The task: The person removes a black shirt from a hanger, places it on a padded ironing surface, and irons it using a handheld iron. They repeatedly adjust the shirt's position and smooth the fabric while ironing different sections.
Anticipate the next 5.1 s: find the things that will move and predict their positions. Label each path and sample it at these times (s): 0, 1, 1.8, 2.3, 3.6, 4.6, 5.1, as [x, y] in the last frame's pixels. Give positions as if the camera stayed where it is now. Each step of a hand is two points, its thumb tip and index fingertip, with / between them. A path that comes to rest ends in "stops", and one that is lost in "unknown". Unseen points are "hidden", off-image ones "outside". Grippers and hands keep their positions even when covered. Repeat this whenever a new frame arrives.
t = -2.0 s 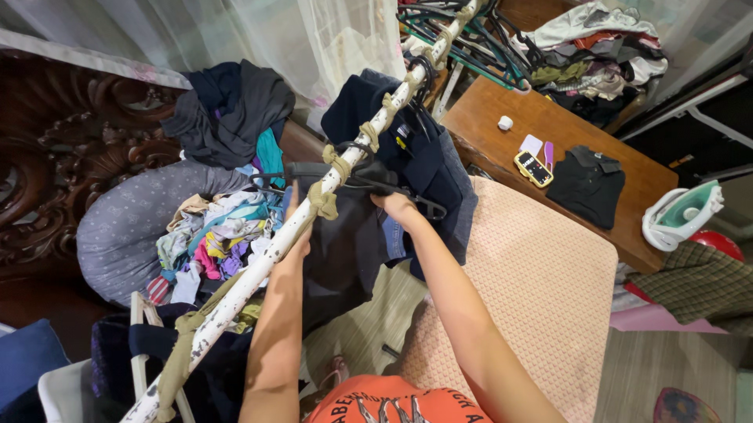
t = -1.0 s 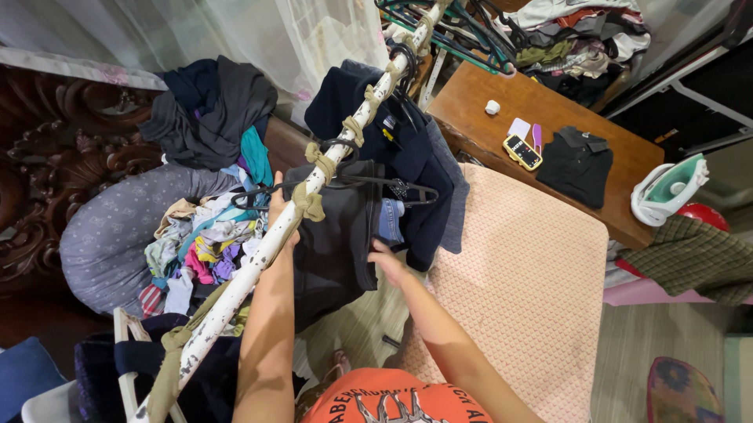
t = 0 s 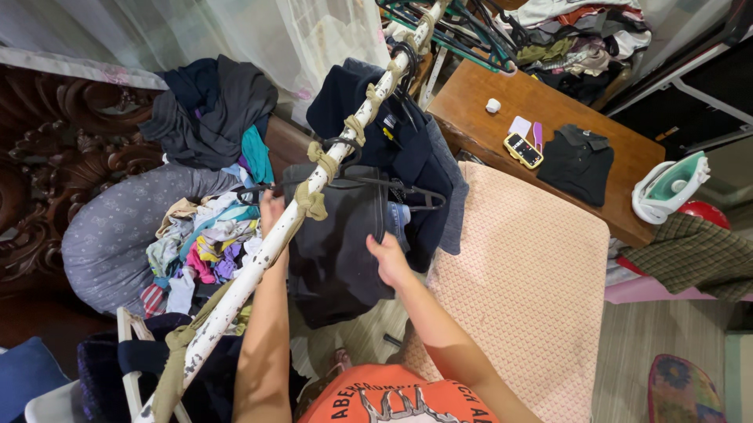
dark gray shorts: [337, 244] [358, 255] [348, 252] [343, 246] [337, 259] [288, 304] [288, 304]
left hand: [272, 189]/[296, 182] [331, 251]/[332, 245] [301, 217]/[302, 213] [296, 232]/[274, 202] [288, 242]/[270, 233] [386, 343]/[387, 317] [481, 418]/[487, 402]
right hand: [369, 236]/[361, 232] [394, 202]/[401, 183] [401, 229]/[394, 222] [387, 206]/[382, 200] [380, 225]/[386, 207] [391, 358]/[394, 345] outside

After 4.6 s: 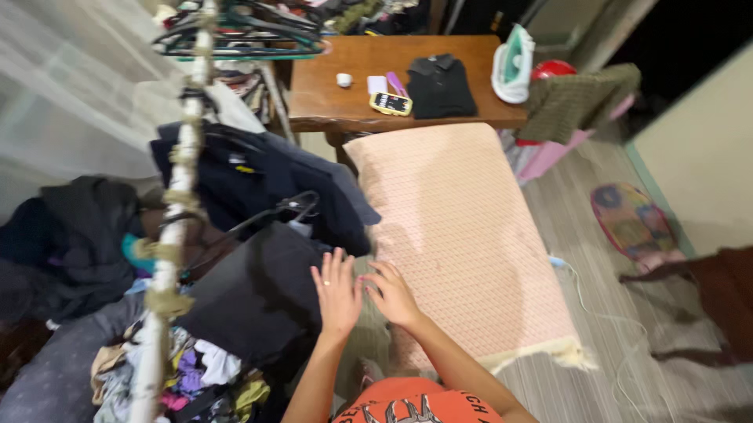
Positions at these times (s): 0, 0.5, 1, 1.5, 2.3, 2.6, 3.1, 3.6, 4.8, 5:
black polo shirt: [441, 87] [441, 87] [441, 87] [441, 87] [441, 87] [441, 87] [441, 87] [441, 87] [500, 72] [470, 111]
left hand: [358, 279]/[349, 257] [458, 301]/[458, 286] [478, 314]/[471, 297] [499, 286]/[478, 272] [515, 240]/[493, 230] [516, 223]/[496, 221] [508, 184]/[489, 182] [508, 170]/[493, 172] [498, 126]/[475, 133] [481, 147]/[467, 145]
right hand: [368, 289]/[366, 277] [485, 310]/[483, 302] [554, 339]/[550, 327] [572, 297]/[566, 279] [548, 206]/[537, 200] [536, 177]/[523, 168] [518, 71]/[514, 69] [509, 41]/[504, 57] [538, 11]/[516, 23] [542, 32]/[530, 44]

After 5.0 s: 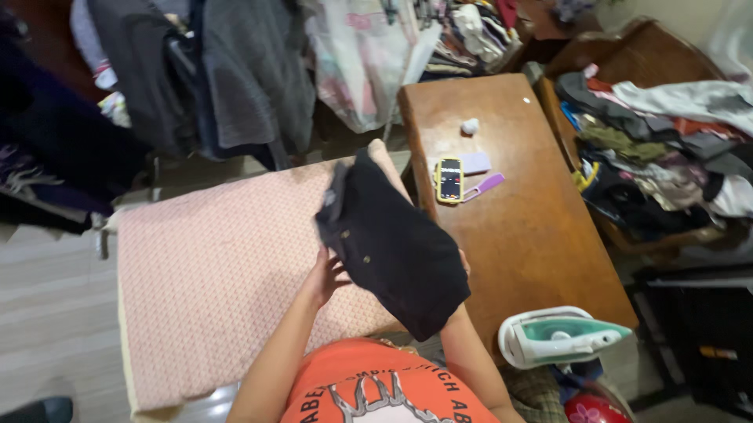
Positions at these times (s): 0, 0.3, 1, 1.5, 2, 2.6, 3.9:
black polo shirt: [394, 249] [353, 252] [324, 275] [327, 274] [318, 279] [301, 285] [284, 288]
left hand: [320, 248]/[334, 245] [290, 248]/[301, 240] [309, 265]/[304, 253] [316, 272]/[279, 258] [321, 286]/[313, 284] [283, 302]/[279, 298] [268, 307]/[262, 310]
right hand: [451, 252]/[424, 239] [422, 250]/[406, 245] [333, 269]/[337, 263] [341, 271]/[344, 271] [322, 282]/[324, 277] [295, 286]/[294, 286] [277, 291]/[278, 289]

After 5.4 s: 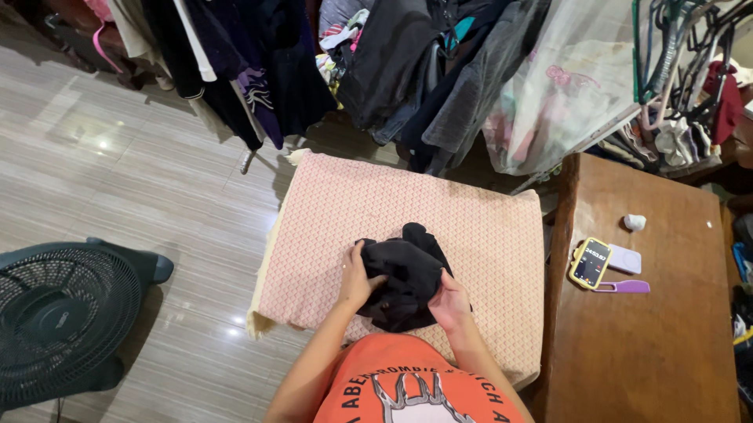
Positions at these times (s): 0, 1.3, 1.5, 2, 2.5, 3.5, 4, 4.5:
black polo shirt: [402, 277] [404, 282] [404, 281] [403, 279] [403, 282] [416, 278] [424, 278] [424, 276]
left hand: [384, 277]/[361, 242] [362, 261]/[358, 261] [371, 256]/[366, 249] [394, 289]/[387, 279] [365, 283]/[373, 272] [366, 255]/[362, 248] [395, 315]/[391, 304] [352, 235]/[350, 228]
right hand: [444, 269]/[427, 261] [447, 279]/[442, 262] [441, 281]/[439, 260] [418, 302]/[416, 289] [435, 291]/[433, 279] [474, 278]/[471, 264] [501, 275]/[499, 257] [506, 273]/[505, 253]

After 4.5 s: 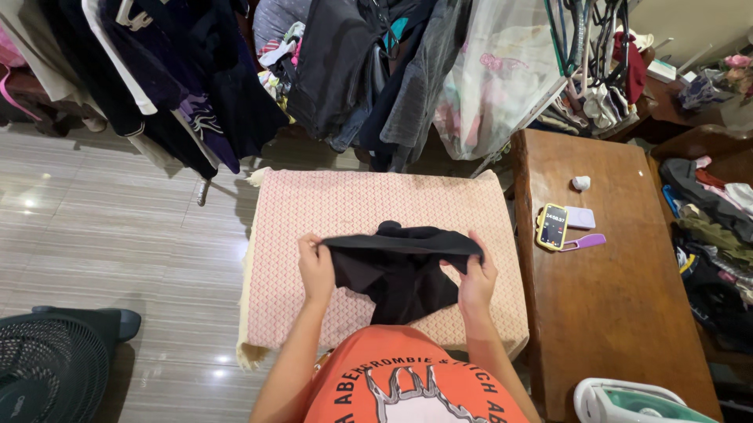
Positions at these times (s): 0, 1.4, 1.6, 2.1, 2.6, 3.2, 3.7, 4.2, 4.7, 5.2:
black polo shirt: [400, 270] [317, 252] [243, 260] [286, 273] [318, 288] [314, 285] [347, 280] [355, 264] [351, 265] [341, 268]
teal and white cordless iron: [641, 410] [641, 410] [641, 410] [641, 410] [641, 410] [641, 410] [641, 410] [641, 410] [641, 410] [680, 401]
left hand: [321, 245]/[318, 239] [211, 244]/[205, 217] [128, 264]/[81, 234] [233, 228]/[226, 219] [346, 244]/[345, 217] [393, 278]/[389, 266] [395, 217]/[394, 215] [437, 201]/[439, 198] [450, 274]/[450, 264] [446, 275]/[432, 251]
right hand: [475, 251]/[471, 233] [433, 249]/[423, 229] [391, 260]/[378, 238] [404, 252]/[392, 244] [438, 282]/[432, 277] [430, 279]/[426, 275] [439, 282]/[435, 283] [439, 277]/[438, 281] [444, 303]/[447, 304] [656, 388]/[696, 406]

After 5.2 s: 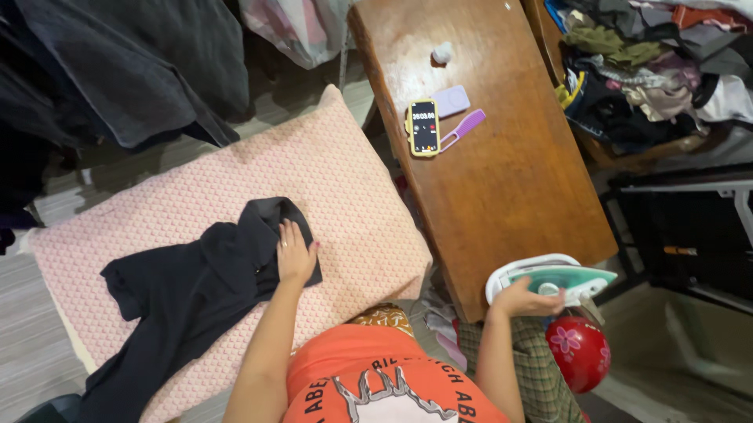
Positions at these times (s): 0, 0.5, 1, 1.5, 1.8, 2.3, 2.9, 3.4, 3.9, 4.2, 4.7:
black polo shirt: [194, 294] [203, 296] [203, 296] [203, 296] [203, 296] [203, 296] [203, 296] [203, 296] [197, 300] [188, 295] [180, 277]
teal and white cordless iron: [557, 284] [563, 289] [581, 282] [375, 255] [311, 266] [305, 273] [305, 265] [304, 267] [301, 262] [300, 259] [303, 252]
left hand: [318, 242]/[292, 221] [334, 286]/[318, 259] [305, 287]/[307, 275] [292, 300]/[288, 285] [288, 307]/[290, 289] [286, 310]/[291, 288] [285, 314]/[292, 290] [285, 309]/[291, 286] [270, 267]/[257, 256] [241, 239]/[235, 239] [220, 169]/[217, 172]
right hand: [537, 277]/[567, 289] [555, 283]/[560, 289] [556, 284]/[577, 283] [381, 262]/[390, 249] [313, 269]/[327, 260] [308, 274]/[325, 267] [308, 265]/[324, 261] [309, 270]/[324, 262] [305, 262]/[321, 256] [303, 261]/[320, 255] [304, 257]/[318, 248]

